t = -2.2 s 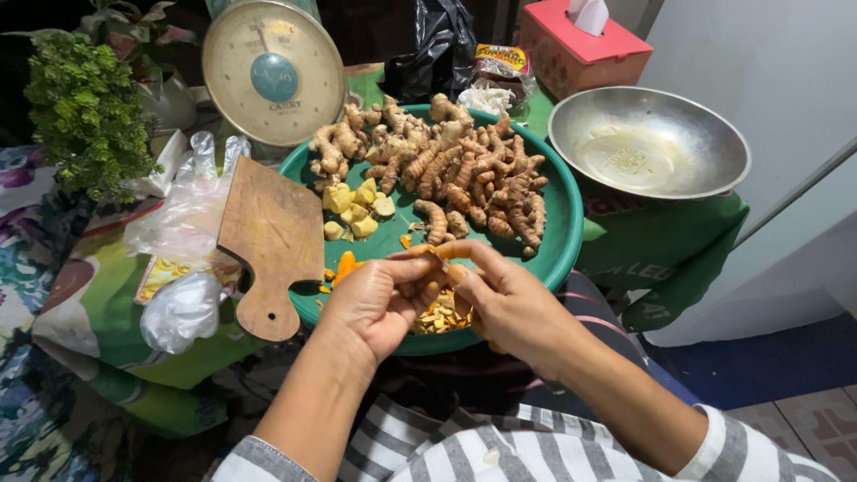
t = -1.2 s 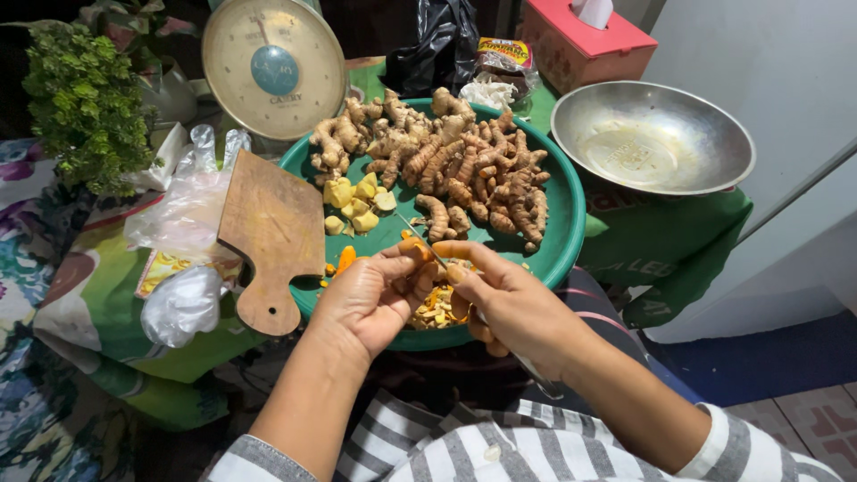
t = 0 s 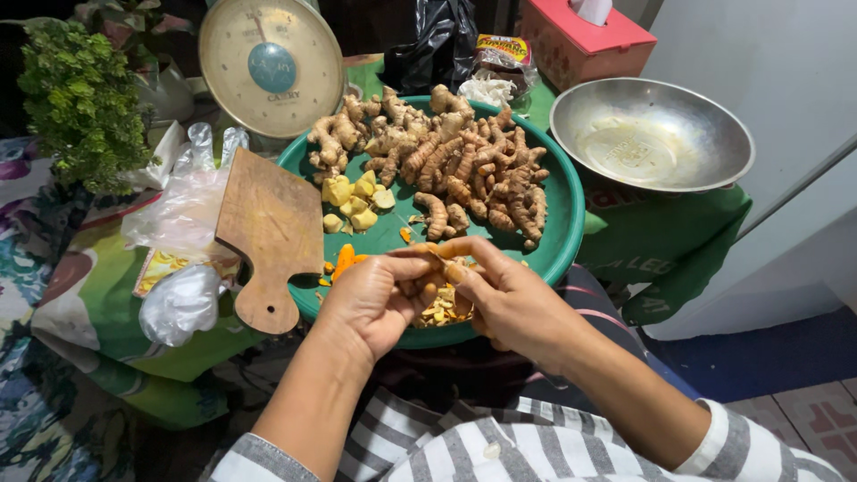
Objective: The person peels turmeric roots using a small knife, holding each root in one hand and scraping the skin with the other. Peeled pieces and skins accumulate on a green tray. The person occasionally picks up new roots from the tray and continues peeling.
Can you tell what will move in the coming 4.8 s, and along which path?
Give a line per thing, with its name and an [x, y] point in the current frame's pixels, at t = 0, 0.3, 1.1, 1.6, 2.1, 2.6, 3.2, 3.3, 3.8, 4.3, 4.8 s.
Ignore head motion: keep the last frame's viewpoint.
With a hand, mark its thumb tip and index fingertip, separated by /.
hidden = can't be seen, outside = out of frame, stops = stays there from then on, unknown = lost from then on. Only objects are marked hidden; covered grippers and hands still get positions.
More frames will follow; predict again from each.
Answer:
small knife: [469, 295] [480, 298] [472, 293] [490, 290] [485, 294] [486, 296] [481, 283] [476, 281] [474, 284] [467, 278] [482, 276]
small turmeric piece: [430, 256] [433, 257] [436, 256] [437, 259] hidden hidden [435, 239] [432, 235] [424, 225] [436, 236] [448, 244]
left hand: [422, 261]/[424, 251] [423, 256]/[429, 247] [424, 258]/[428, 251] [423, 255]/[427, 245] [370, 244]/[361, 234] [354, 267]/[370, 239] [421, 236]/[425, 222] [417, 236]/[415, 219] [410, 243]/[412, 218] [426, 243]/[421, 226] [434, 236]/[439, 223]
right hand: [460, 277]/[435, 258] [462, 266]/[442, 263] [462, 269]/[442, 262] [475, 250]/[467, 261] [472, 255]/[463, 267] [470, 259]/[457, 267] [471, 257]/[444, 238] [466, 259]/[441, 230] [465, 259]/[440, 220] [459, 251]/[440, 241] [470, 249]/[453, 234]

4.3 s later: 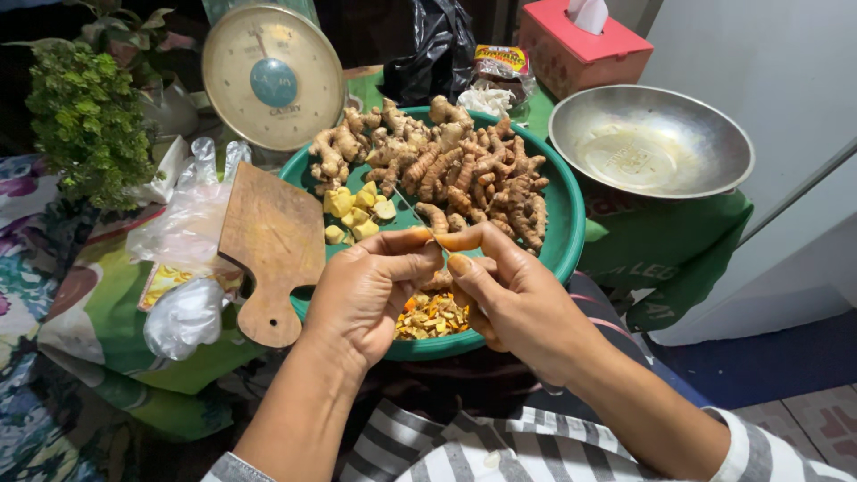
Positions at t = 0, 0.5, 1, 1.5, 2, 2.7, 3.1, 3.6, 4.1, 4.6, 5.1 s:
small knife: [466, 288] [481, 286] [478, 292] [492, 297] [471, 291] [472, 288] [479, 290] [486, 297] [469, 299] [470, 289] [465, 291]
left hand: [425, 253]/[420, 236] [433, 246]/[438, 233] [423, 249]/[426, 238] [428, 254]/[428, 232] [413, 245]/[414, 230] [429, 253]/[427, 241] [429, 248]/[427, 236] [423, 246]/[422, 235] [415, 253]/[417, 236] [425, 262]/[424, 251] [425, 264]/[422, 249]
right hand: [457, 262]/[438, 252] [469, 259]/[451, 244] [467, 266]/[445, 242] [477, 254]/[451, 237] [458, 269]/[436, 238] [459, 264]/[444, 255] [468, 265]/[451, 250] [474, 257]/[453, 242] [456, 276]/[437, 247] [460, 272]/[446, 258] [457, 272]/[439, 260]

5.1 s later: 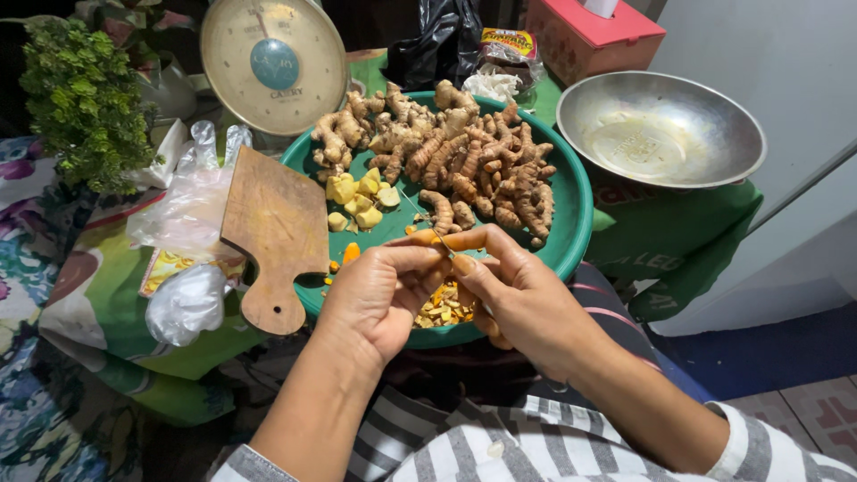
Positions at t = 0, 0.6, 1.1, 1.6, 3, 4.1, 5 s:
small knife: [470, 281] [480, 276] [476, 288] [474, 291] [463, 293] [461, 282] [502, 271]
small turmeric piece: [437, 242] [450, 246] [430, 232] [428, 231] [431, 263] [431, 247] [467, 249]
left hand: [430, 253]/[426, 238] [439, 257]/[439, 240] [419, 244]/[418, 227] [419, 248]/[425, 229] [419, 267]/[425, 250] [424, 255]/[427, 243] [451, 256]/[458, 245]
right hand: [463, 261]/[444, 249] [470, 251]/[457, 250] [466, 262]/[444, 246] [460, 263]/[439, 244] [453, 278]/[429, 259] [456, 269]/[436, 252] [492, 238]/[493, 251]

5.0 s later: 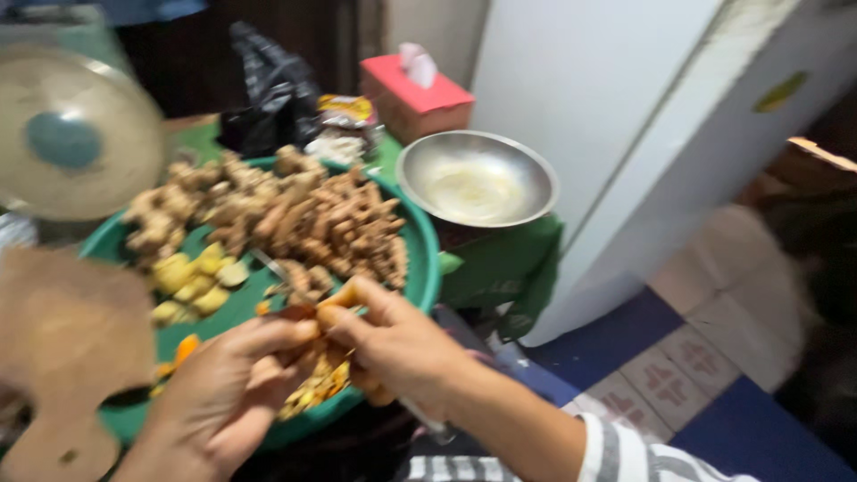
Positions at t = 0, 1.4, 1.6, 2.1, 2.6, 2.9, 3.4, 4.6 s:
small knife: [341, 341] [346, 311] [347, 308] [338, 312] [357, 327] [360, 320] [359, 305] [361, 303]
small turmeric piece: [312, 321] [308, 292] [312, 294] [306, 289] [318, 292] [324, 311] [319, 270] [326, 265]
left hand: [295, 333]/[303, 319] [300, 303]/[307, 291] [298, 302]/[306, 293] [296, 298]/[303, 286] [300, 299]/[310, 289] [303, 303]/[322, 293] [304, 276]/[308, 266] [310, 278]/[321, 264]
right hand: [326, 310]/[330, 323] [338, 304]/[333, 307] [336, 300]/[333, 301] [326, 305]/[314, 303] [330, 303]/[325, 306] [340, 294]/[339, 309] [342, 287]/[316, 279] [337, 283]/[334, 293]

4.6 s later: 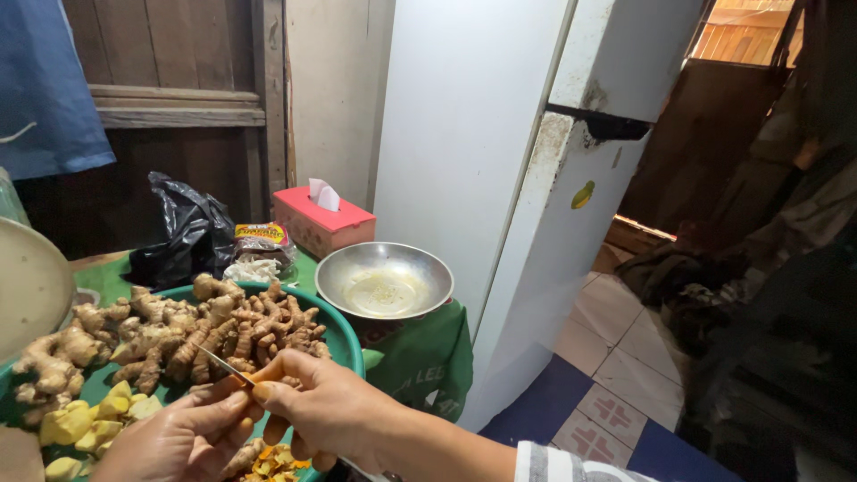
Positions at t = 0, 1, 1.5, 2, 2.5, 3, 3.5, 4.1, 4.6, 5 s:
small knife: [284, 404] [274, 409] [285, 407] [274, 424] [284, 418] [282, 423] [285, 418] [297, 401] [315, 376] [313, 371]
small turmeric piece: [246, 384] [234, 410] [240, 412] [224, 402] [244, 414] [236, 412] [227, 423] [225, 401] [235, 400] [233, 397]
left hand: [230, 400]/[241, 384] [222, 416]/[229, 408] [222, 415]/[225, 405] [213, 412]/[220, 403] [230, 418]/[233, 415] [224, 413]/[226, 408] [214, 420]/[221, 407] [218, 405]/[220, 403] [225, 400]/[224, 393] [218, 393]/[215, 395]
right hand: [260, 389]/[257, 401] [259, 396]/[252, 402] [271, 389]/[259, 401] [266, 412]/[253, 410] [269, 399]/[263, 407] [268, 404]/[249, 400] [280, 395]/[269, 414] [280, 405]/[289, 411] [305, 384]/[301, 379] [294, 385]/[302, 386]

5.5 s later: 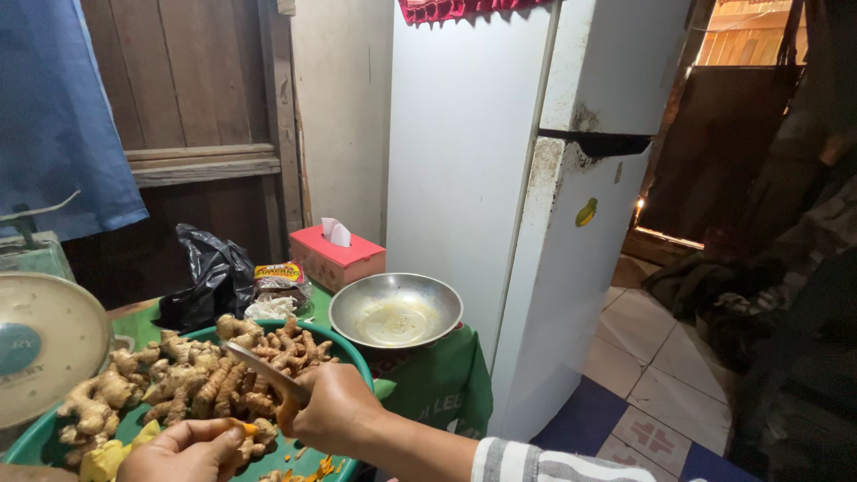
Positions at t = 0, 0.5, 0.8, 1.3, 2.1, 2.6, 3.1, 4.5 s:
small knife: [308, 398] [297, 413] [299, 410] [299, 411] [300, 434] [318, 434] [270, 457] outside
small turmeric piece: [246, 430] [261, 432] [262, 422] [261, 432] [262, 451] [278, 432] outside hidden
left hand: [238, 429]/[233, 430] [250, 434]/[242, 434] [247, 427]/[244, 428] [244, 440]/[239, 434] [204, 457]/[194, 455] [163, 472]/[154, 465] outside outside
right hand: [288, 428]/[290, 424] [259, 464]/[275, 437] [266, 439]/[272, 434] [266, 456]/[263, 434] [266, 455]/[280, 465] [285, 429]/[291, 444] outside outside

